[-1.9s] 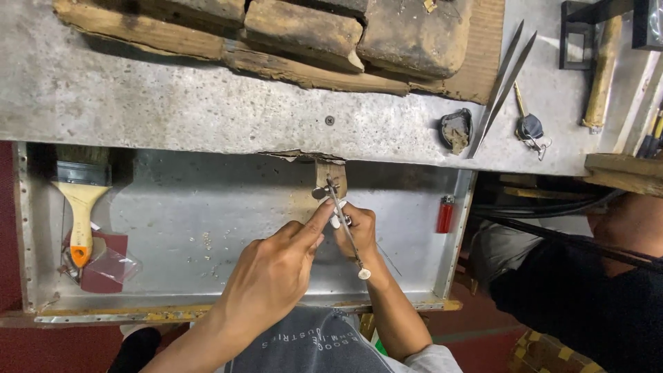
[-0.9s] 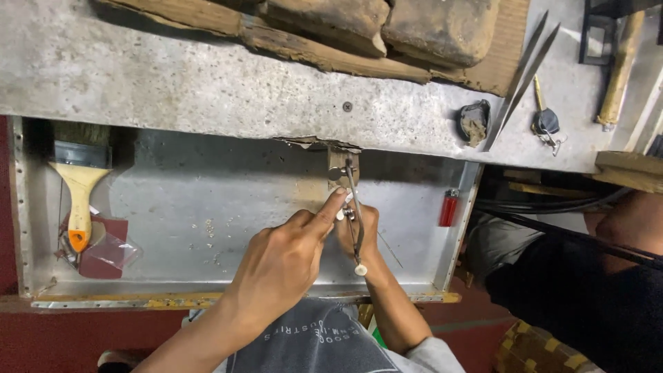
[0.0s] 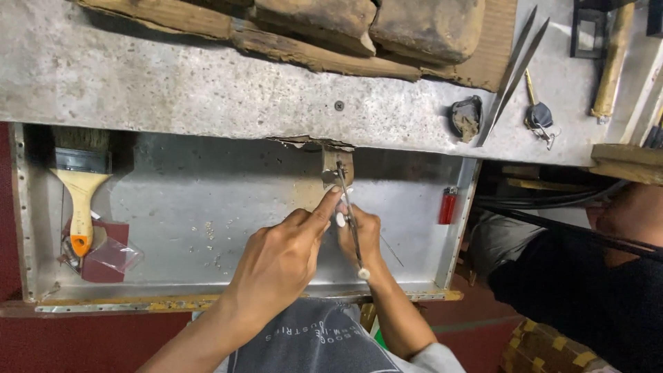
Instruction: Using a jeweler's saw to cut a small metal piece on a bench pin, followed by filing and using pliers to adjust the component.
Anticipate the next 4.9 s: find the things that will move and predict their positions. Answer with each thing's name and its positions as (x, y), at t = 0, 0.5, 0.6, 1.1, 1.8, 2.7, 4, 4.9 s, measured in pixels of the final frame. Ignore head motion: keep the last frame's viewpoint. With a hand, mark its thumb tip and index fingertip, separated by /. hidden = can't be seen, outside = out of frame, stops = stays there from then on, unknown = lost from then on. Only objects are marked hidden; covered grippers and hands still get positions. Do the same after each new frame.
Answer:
jeweler's saw: (351, 218) (349, 213) (341, 194) (338, 196) (353, 217) (353, 228) (354, 215) (341, 193)
right hand: (341, 210)/(343, 226) (345, 211)/(342, 221) (344, 195)/(348, 207) (336, 192)/(343, 202) (341, 211)/(348, 228) (344, 216)/(346, 232) (343, 207)/(357, 229) (342, 200)/(341, 208)

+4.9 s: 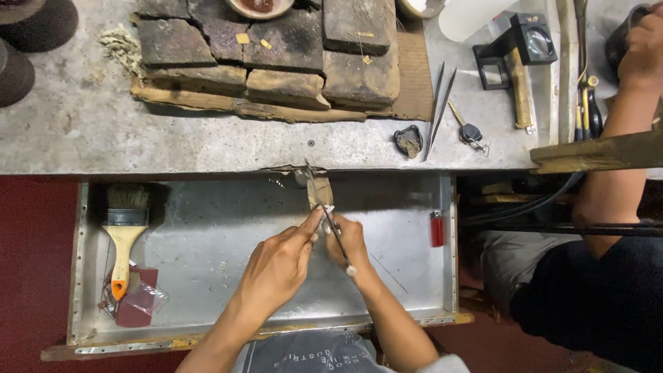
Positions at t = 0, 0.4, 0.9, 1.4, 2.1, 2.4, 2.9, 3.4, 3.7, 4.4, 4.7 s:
jeweler's saw: (330, 221) (344, 231) (378, 242) (407, 239) (390, 243) (390, 243) (358, 258) (395, 246) (406, 232) (431, 284) (438, 294)
red-handled pliers: hidden (303, 251) (231, 266) (290, 266) (294, 268) (296, 268) (296, 266) (297, 261) (298, 271) (295, 272) (297, 263)
small metal piece: (329, 208) (313, 245) hidden hidden hidden hidden hidden (317, 266) (321, 261) (318, 267) (332, 256)
left hand: (307, 246)/(319, 208) (288, 280)/(302, 244) (233, 287)/(226, 256) (278, 273)/(282, 268) (281, 276)/(281, 275) (285, 276)/(283, 274) (311, 270)/(306, 255) (308, 263)/(307, 256) (312, 269)/(312, 261) (313, 266)/(310, 261) (295, 272)/(311, 245)
right hand: (332, 227)/(332, 234) (331, 231)/(345, 251) (348, 238)/(364, 260) (361, 234)/(364, 261) (355, 238)/(362, 261) (356, 238)/(362, 262) (321, 267)/(322, 261) (321, 266)/(320, 266) (319, 267)/(321, 268) (323, 269)/(321, 263) (336, 257)/(336, 252)

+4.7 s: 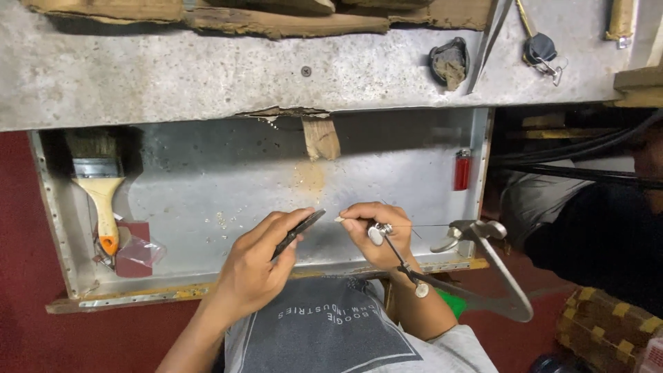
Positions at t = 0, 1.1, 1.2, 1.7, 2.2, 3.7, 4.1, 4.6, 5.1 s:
jeweler's saw: (466, 269) (435, 240) (410, 197) (332, 181) (327, 165) (342, 182) (340, 185) (344, 199) (344, 200)
red-handled pliers: (296, 231) (302, 228) (297, 205) hidden hidden hidden hidden hidden hidden
small metal piece: (339, 219) (332, 202) (318, 186) (315, 163) hidden hidden hidden hidden hidden
left hand: (294, 241)/(312, 210) (307, 235)/(317, 202) (301, 220)/(303, 180) (299, 208)/(305, 160) stops
right hand: (344, 220)/(344, 214) (341, 202)/(339, 195) (342, 192)/(339, 185) (328, 185)/(335, 194) (319, 175)/(326, 181) (331, 189)/(335, 200) (324, 185)/(332, 199) (335, 194)/(341, 204) (337, 193)/(348, 211)

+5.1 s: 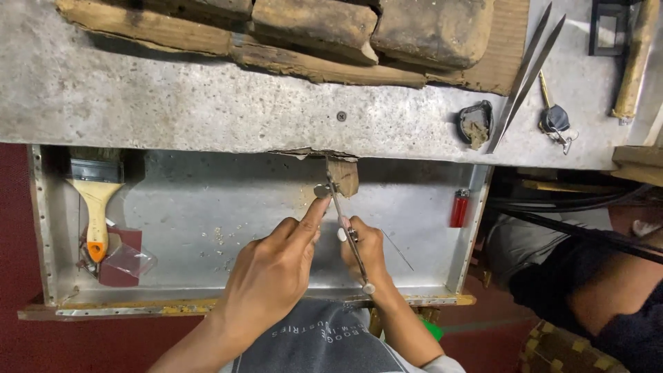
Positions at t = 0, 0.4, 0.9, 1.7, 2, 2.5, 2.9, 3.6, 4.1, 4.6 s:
jeweler's saw: (348, 231) (344, 223) (348, 232) (327, 203) (336, 204) (326, 199) (339, 208) (346, 208) (352, 230) (347, 226)
right hand: (343, 223)/(351, 242) (341, 218)/(347, 233) (342, 222)/(350, 240) (332, 203)/(338, 213) (337, 206)/(349, 223) (342, 208)/(353, 211) (338, 202)/(345, 219) (336, 209)/(357, 221) (340, 227)/(345, 243) (337, 225)/(346, 244)

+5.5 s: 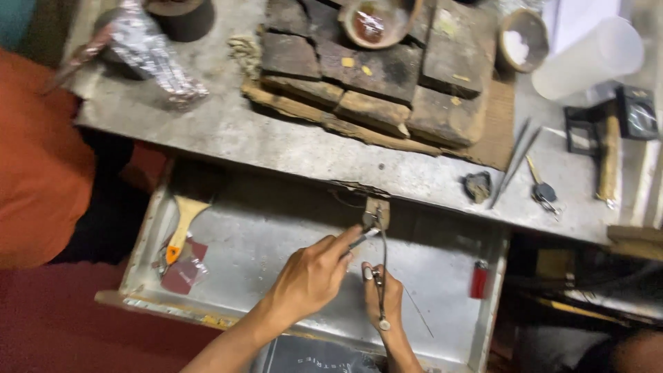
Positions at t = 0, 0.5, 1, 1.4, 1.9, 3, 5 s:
jeweler's saw: (381, 267) (375, 266) (373, 253) (367, 237) (368, 233) (407, 283) (395, 274)
red-handled pliers: (357, 240) (365, 234) hidden hidden hidden hidden (271, 251)
left hand: (346, 259)/(359, 226) (344, 257)/(362, 225) (344, 255)/(362, 222) (346, 256)/(364, 222) (344, 257)/(364, 223) (333, 292)/(347, 268) outside
right hand: (366, 268)/(373, 288) (366, 269)/(374, 289) (368, 252)/(367, 264) (374, 245)/(370, 252) (366, 239)/(369, 251) (366, 276)/(364, 269) (407, 313)/(425, 299)

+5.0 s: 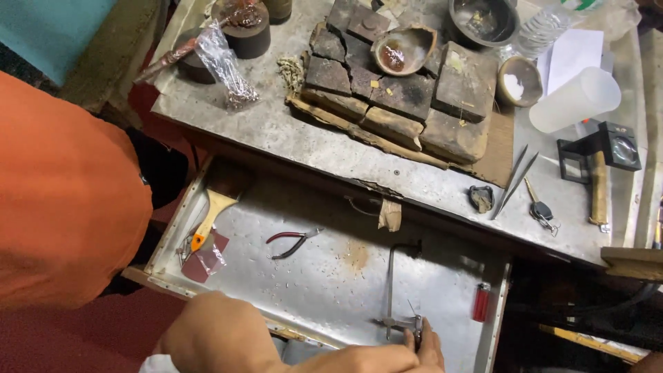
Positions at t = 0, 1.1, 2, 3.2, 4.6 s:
jeweler's saw: (398, 290) (398, 272) stops
clear plastic bag of metal rings: (227, 70) hidden (356, 235) (356, 249) (354, 255)
left hand: outside (261, 84)/(261, 72) (330, 234)/(351, 218) (338, 255)/(343, 218) (340, 269)/(345, 221)
right hand: (407, 331)/(426, 319) (374, 299)/(368, 291) (375, 232)/(389, 210) (394, 271)/(402, 277) (371, 273)/(369, 264)

